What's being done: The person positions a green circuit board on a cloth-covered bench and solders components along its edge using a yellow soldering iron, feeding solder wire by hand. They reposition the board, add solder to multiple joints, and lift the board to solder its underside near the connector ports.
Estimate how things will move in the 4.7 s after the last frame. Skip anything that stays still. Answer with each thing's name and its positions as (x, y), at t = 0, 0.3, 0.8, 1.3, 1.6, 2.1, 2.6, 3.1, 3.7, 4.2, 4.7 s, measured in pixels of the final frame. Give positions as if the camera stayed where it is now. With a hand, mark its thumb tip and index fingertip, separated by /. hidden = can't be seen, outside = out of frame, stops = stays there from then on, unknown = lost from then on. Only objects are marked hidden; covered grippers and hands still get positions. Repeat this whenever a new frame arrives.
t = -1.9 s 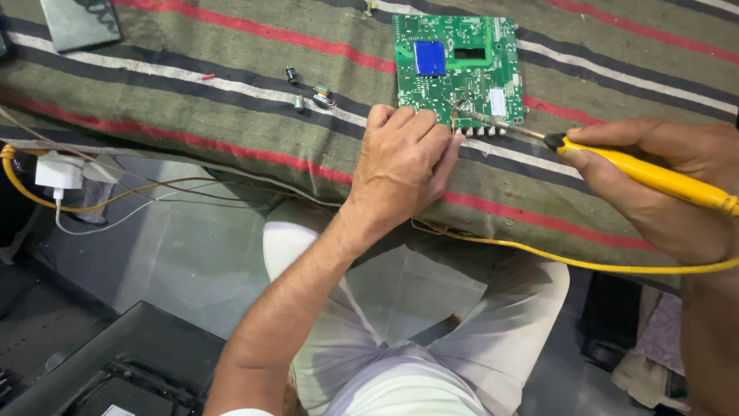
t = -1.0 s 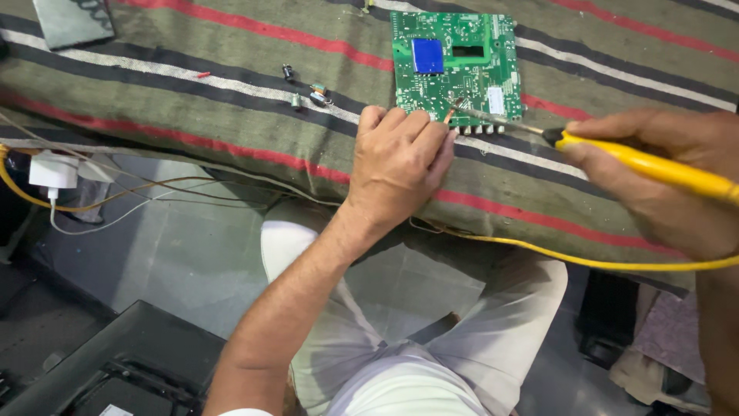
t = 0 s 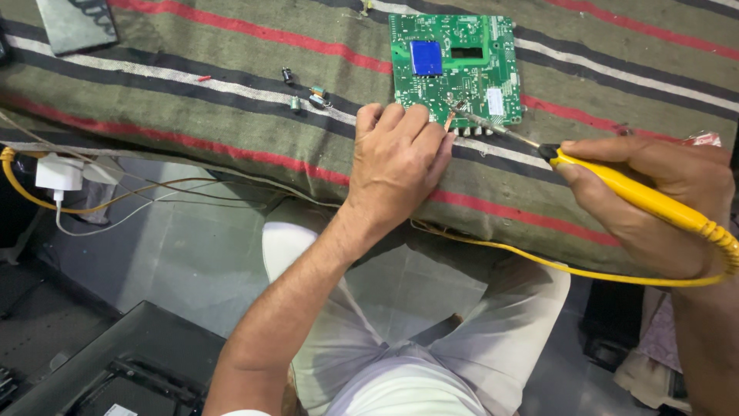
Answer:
yellow soldering iron: (607, 179) (606, 177) (608, 181) (602, 177) (602, 177) (589, 186) (621, 225) (621, 233) (585, 200) (579, 193) (579, 190)
white spool of copper desoldering wick: (447, 121) (446, 121) (447, 120) (446, 119) (446, 120) (444, 119) (453, 125) (450, 109) (422, 115) stops
left hand: (451, 137)/(436, 140) (452, 136)/(436, 140) (452, 137)/(438, 140) (453, 134)/(438, 138) (452, 134)/(436, 138) (450, 133)/(434, 137) (450, 137)/(435, 145) (453, 120)/(439, 125) (445, 105)/(432, 106) stops
right hand: (571, 168)/(572, 146) (566, 167)/(569, 144) (574, 171)/(574, 148) (568, 166)/(571, 144) (567, 165)/(568, 144) (557, 174)/(559, 151) (605, 203)/(609, 192) (605, 214)/(611, 197) (566, 180)/(566, 170) (557, 176)/(559, 163) (555, 173)/(558, 159)

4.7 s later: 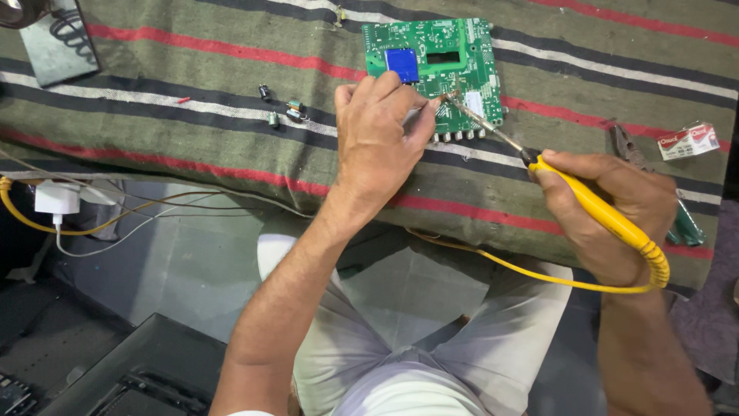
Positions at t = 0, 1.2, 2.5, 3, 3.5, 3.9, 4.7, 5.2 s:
yellow soldering iron: (572, 188) (594, 169) (607, 148) (608, 150) (608, 158) (587, 170) (598, 171) (599, 175)
right hand: (546, 172)/(549, 157) (562, 153)/(561, 143) (577, 138)/(572, 123) (575, 137)/(571, 124) (565, 154)/(567, 131) (551, 167)/(553, 141) (566, 157)/(568, 138) (569, 163)/(568, 145)

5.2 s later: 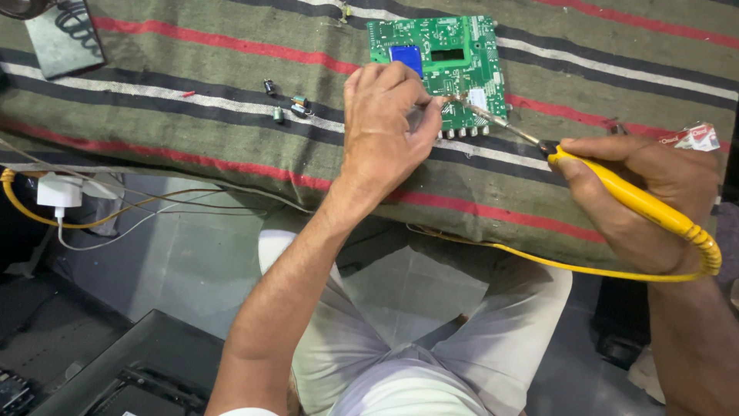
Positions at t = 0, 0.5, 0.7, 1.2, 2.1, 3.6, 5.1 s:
yellow soldering iron: (600, 174) (596, 173) (594, 173) (650, 179) (587, 175) (573, 174) (601, 179)
white spool of copper desoldering wick: (415, 117) (415, 117) (417, 118) (408, 114) (377, 107) (379, 109) (385, 108)
left hand: (438, 103)/(426, 104) (438, 104)/(425, 105) (440, 105)/(426, 105) (432, 93)/(419, 98) (381, 64)/(384, 78) (383, 64)/(386, 79) (398, 62)/(392, 76)
right hand: (571, 162)/(571, 144) (565, 159)/(567, 142) (561, 158)/(562, 142) (605, 158)/(607, 142) (557, 161)/(561, 143) (539, 157)/(544, 139) (581, 162)/(584, 150)

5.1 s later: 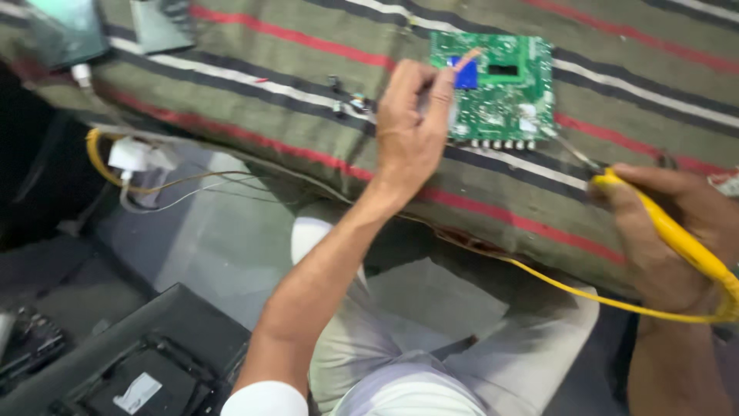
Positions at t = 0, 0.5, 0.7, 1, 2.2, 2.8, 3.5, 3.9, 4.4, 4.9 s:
yellow soldering iron: (641, 208) (601, 166) (596, 166) (603, 160) (533, 118) (487, 112) (702, 74) (640, 88) (613, 105) (609, 109)
green circuit board: (491, 89) (491, 89) (491, 89) (491, 89) (491, 89) (487, 86) (627, 28) (537, 56) (533, 49) (528, 42)
white spool of copper desoldering wick: (434, 114) (296, 68) (298, 73) (291, 74) stops
small black capacitor: (358, 106) (358, 106) (358, 106) (361, 106) (434, 79) (423, 75) (426, 68) (529, 74) (556, 73) (552, 88)
left hand: (450, 73)/(442, 86) (319, 22)/(305, 21) (331, 52)/(317, 16) (369, 115)/(368, 88) (431, 80)/(448, 66) (430, 68)/(434, 53) (426, 64)/(428, 43) (518, 87)/(522, 64) (538, 83)/(543, 66) (532, 100)/(541, 76)
right hand: (621, 189)/(626, 177) (601, 159)/(603, 154) (596, 166)/(599, 156) (590, 160)/(603, 143) (508, 126)/(532, 77) (444, 142)/(466, 99) (706, 1)/outside (633, 43)/(657, 25) (578, 88)/(621, 68) (570, 98)/(618, 76)

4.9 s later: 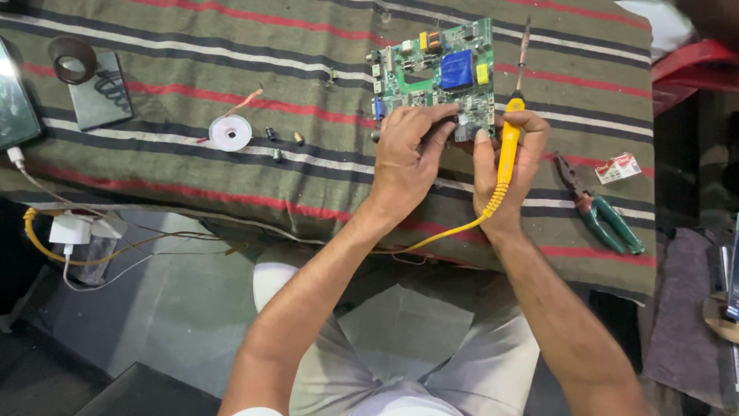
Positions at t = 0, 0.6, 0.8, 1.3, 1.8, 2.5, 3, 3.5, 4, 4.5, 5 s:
yellow soldering iron: (512, 127) (492, 114) (510, 125) (518, 171) (620, 165) (520, 168) (581, 205) (590, 258) (587, 254) stops
green circuit board: (433, 83) (431, 74) (443, 91) (418, 121) stops
small red and white box: (618, 168) (618, 168) (618, 168) (618, 168) (606, 162) (487, 170) (492, 159) (491, 152) stops
small black capacitor: (456, 117) (420, 105) (417, 104) hidden hidden hidden hidden hidden hidden hidden hidden
left hand: (451, 128)/(452, 108) (416, 111)/(422, 98) (405, 110)/(410, 95) (329, 120)/(341, 115) (354, 119)/(357, 141) (491, 187)/(477, 142) (477, 166)/(503, 141) (491, 161)/(501, 141) stops
right hand: (480, 122)/(511, 101) (455, 118)/(485, 108) (465, 126)/(493, 118) (494, 174)/(505, 152) (579, 153)/(610, 140) (474, 191)/(500, 159) (564, 206)/(579, 180) (622, 261)/(590, 245) (619, 254)/(582, 240) (618, 254)/(581, 241) (613, 252)/(580, 239)

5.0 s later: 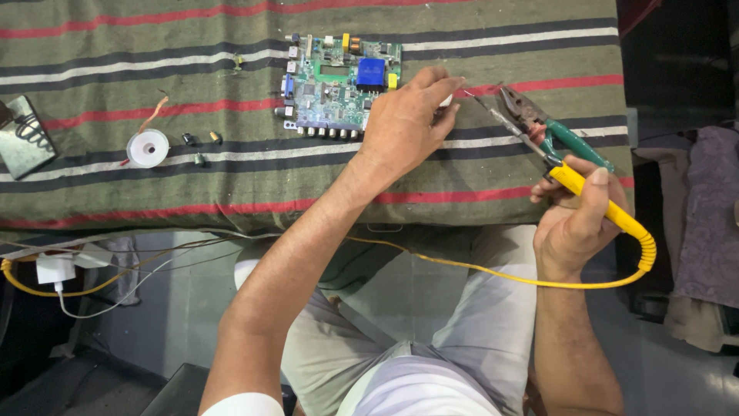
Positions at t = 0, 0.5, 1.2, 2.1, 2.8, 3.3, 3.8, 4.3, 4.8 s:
yellow soldering iron: (574, 183) (593, 184) (543, 150) (422, 63) (411, 25) (415, 24) (421, 28) (427, 31) (382, 32)
green circuit board: (342, 87) (342, 87) (342, 87) (341, 65) (304, 54) (309, 49) (307, 50) (312, 49) (281, 36)
small black capacitor: hidden hidden hidden hidden hidden (337, 70) (355, 83) (355, 84) (305, 74)
left hand: (455, 107)/(462, 81) (410, 289)/(414, 285) outside (389, 103)/(381, 88) (314, 74)/(308, 37) (336, 82)/(334, 64) (356, 96)/(346, 75) (357, 95)/(346, 78) (306, 87)/(295, 67)
right hand: (604, 176)/(568, 169) (627, 181)/(589, 168) (549, 159)/(552, 136) (395, 54)/(392, 31) (360, 10)/outside (374, 32)/outside (382, 41)/(399, 3) (390, 49)/(407, 18) (356, 49)/(360, 6)

